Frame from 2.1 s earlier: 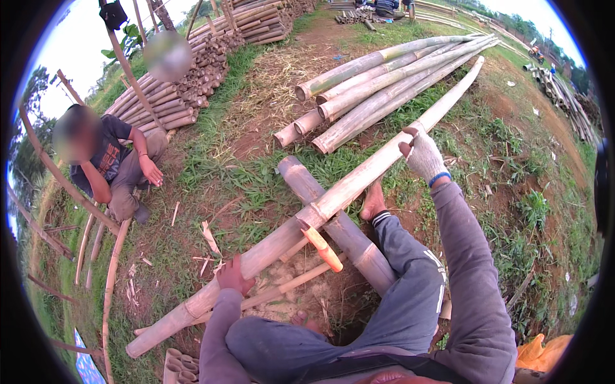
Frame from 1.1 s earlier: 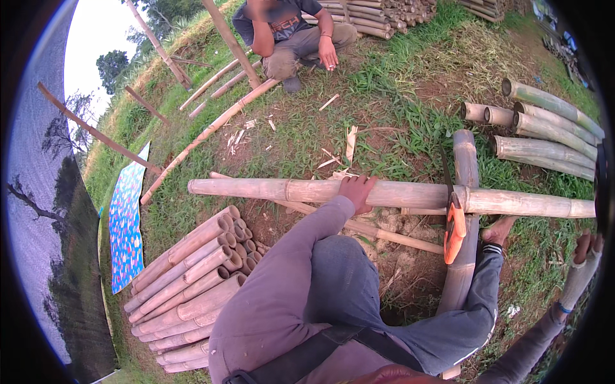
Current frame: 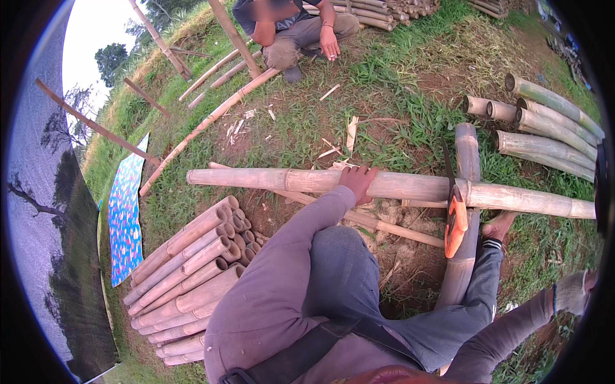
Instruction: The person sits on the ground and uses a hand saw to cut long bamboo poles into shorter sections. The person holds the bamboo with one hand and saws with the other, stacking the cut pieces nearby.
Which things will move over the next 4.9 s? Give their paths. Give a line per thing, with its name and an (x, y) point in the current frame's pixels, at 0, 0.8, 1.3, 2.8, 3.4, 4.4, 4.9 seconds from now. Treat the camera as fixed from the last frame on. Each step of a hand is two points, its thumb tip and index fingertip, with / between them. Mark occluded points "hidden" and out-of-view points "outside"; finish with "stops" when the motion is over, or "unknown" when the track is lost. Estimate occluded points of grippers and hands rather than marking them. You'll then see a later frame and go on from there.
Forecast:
hand saw with orange handle: (455, 204) (454, 199) (454, 195) (457, 193) (450, 191) (458, 191) (455, 190)
left hand: (371, 200)/(376, 169) (373, 201)/(379, 168) (380, 201)/(382, 173) (388, 203)/(389, 175) stops

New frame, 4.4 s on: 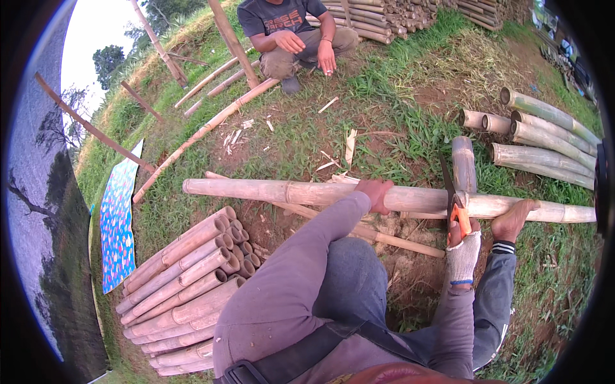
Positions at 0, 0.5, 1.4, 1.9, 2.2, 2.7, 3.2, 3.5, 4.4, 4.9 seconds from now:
hand saw with orange handle: (455, 202) (452, 201) (449, 200) (461, 204) (456, 262) (453, 251) (450, 220) (449, 218) (455, 238) (455, 238)
left hand: (385, 215)/(387, 187) (384, 214)/(386, 186) (384, 215)/(384, 189) (383, 214)/(386, 186) (380, 215)/(382, 185) (378, 213)/(382, 183) (377, 211)/(379, 183) (383, 214)/(385, 187) (381, 208)/(381, 176) (393, 240)/(391, 222)
right hand: (454, 222)/(461, 217) (452, 224)/(458, 218) (450, 226)/(456, 219) (454, 228)/(460, 217) (449, 299)/(460, 286) (441, 286)/(449, 288) (439, 248)/(449, 244) (445, 252)/(452, 247) (468, 253)/(485, 244) (481, 292)/(507, 283)

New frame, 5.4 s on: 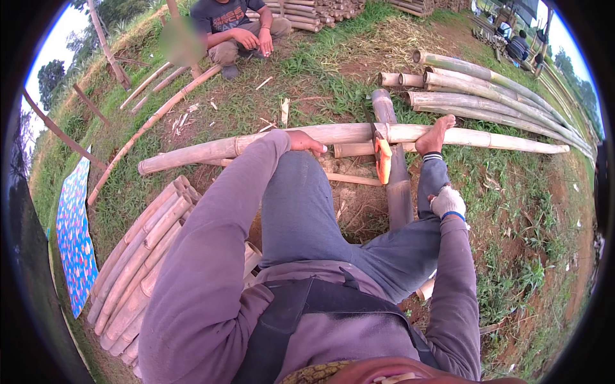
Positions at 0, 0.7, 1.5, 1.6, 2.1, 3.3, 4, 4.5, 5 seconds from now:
hand saw with orange handle: (380, 148) (380, 148) (380, 148) (380, 148) hidden (376, 131) (386, 150) (386, 159) (379, 145)
pale bamboo pole section: (256, 144) (256, 144) (256, 144) (256, 144) (256, 144) (269, 139) stops
left hand: (327, 151)/(319, 155) (327, 150)/(317, 156) (324, 149)/(314, 156) (325, 156)/(317, 160) (312, 156)/(309, 163) (321, 154)/(323, 126) stops
right hand: (432, 198)/(450, 188) (449, 170)/(461, 158) (429, 130)/(447, 113) (430, 133)/(452, 119) (405, 129)/(430, 113) (379, 163)/(387, 158) (396, 181)/(401, 181) (391, 191)/(398, 188) (385, 182)/(392, 174)

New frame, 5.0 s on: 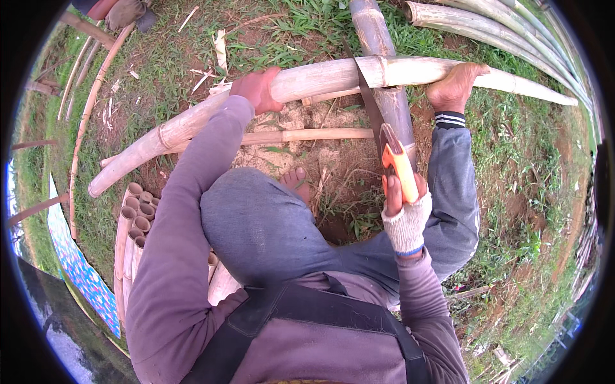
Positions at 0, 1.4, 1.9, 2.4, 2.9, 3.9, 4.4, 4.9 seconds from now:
hand saw with orange handle: (382, 130) (389, 100) (400, 144) (395, 165) (400, 178) (393, 157) (386, 146) (386, 126)
pale bamboo pole section: (207, 113) (218, 104) (219, 105) (210, 113) (210, 111) (210, 116) (206, 117) (211, 113)
right hand: (388, 181)/(401, 170) (382, 141)/(385, 137) (390, 186)/(395, 181) (392, 209)/(398, 204) (394, 224)/(399, 220) (381, 190)/(387, 183) (383, 189)/(389, 186) (379, 161)/(387, 160)

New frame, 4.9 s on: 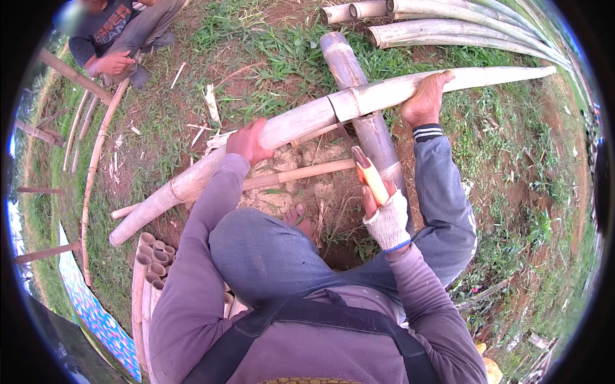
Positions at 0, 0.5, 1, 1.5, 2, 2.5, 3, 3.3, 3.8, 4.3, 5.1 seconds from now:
hand saw with orange handle: (357, 154) (337, 115) (341, 119) (343, 119) (342, 119) (341, 119) (341, 115) (340, 114) (343, 116) (345, 110) (361, 144)
left hand: (271, 154)/(264, 120) (272, 154)/(262, 119) (274, 154)/(266, 121) (276, 154)/(268, 121) (276, 154)/(267, 121) (274, 154)/(266, 120) (276, 154)/(267, 120) (276, 154)/(267, 120) (281, 152)/(271, 118) stops
right hand: (364, 186)/(371, 183) (336, 135)/(346, 132) (340, 143)/(348, 137) (341, 141)/(349, 137) (342, 141)/(350, 137) (339, 141)/(348, 138) (341, 131)/(349, 133) (339, 131)/(348, 132) (349, 146)/(359, 128) (349, 133)/(355, 118) (373, 176)/(381, 162)

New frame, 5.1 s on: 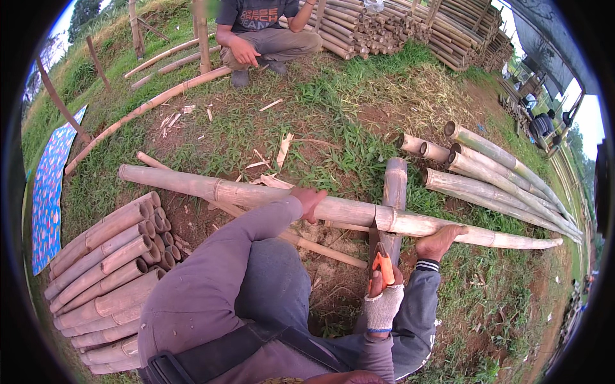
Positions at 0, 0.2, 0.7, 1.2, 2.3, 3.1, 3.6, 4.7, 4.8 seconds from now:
hand saw with orange handle: (380, 250) (381, 259) (377, 251) (377, 273) (372, 234) (346, 263) (345, 269) stops
pale bamboo pole section: (250, 196) (252, 197) (250, 195) (263, 197) (264, 193) (249, 198) (250, 214) (238, 215) (237, 215)
left hand: (313, 223)/(322, 197) (314, 223)/(323, 197) (312, 221)/(322, 196) (312, 223)/(324, 195) (309, 220)/(323, 192) (297, 220)/(308, 193) (292, 240)/(308, 211) (201, 198)/(211, 204) (201, 196)/(216, 197)
right hand: (379, 274)/(388, 268) (379, 280)/(387, 283) (375, 270)/(380, 271) (368, 298)/(374, 295) (366, 261)/(372, 264) (332, 307)/(343, 298) (449, 274)/(482, 257) (373, 239)/(362, 238) (376, 239)/(366, 238)

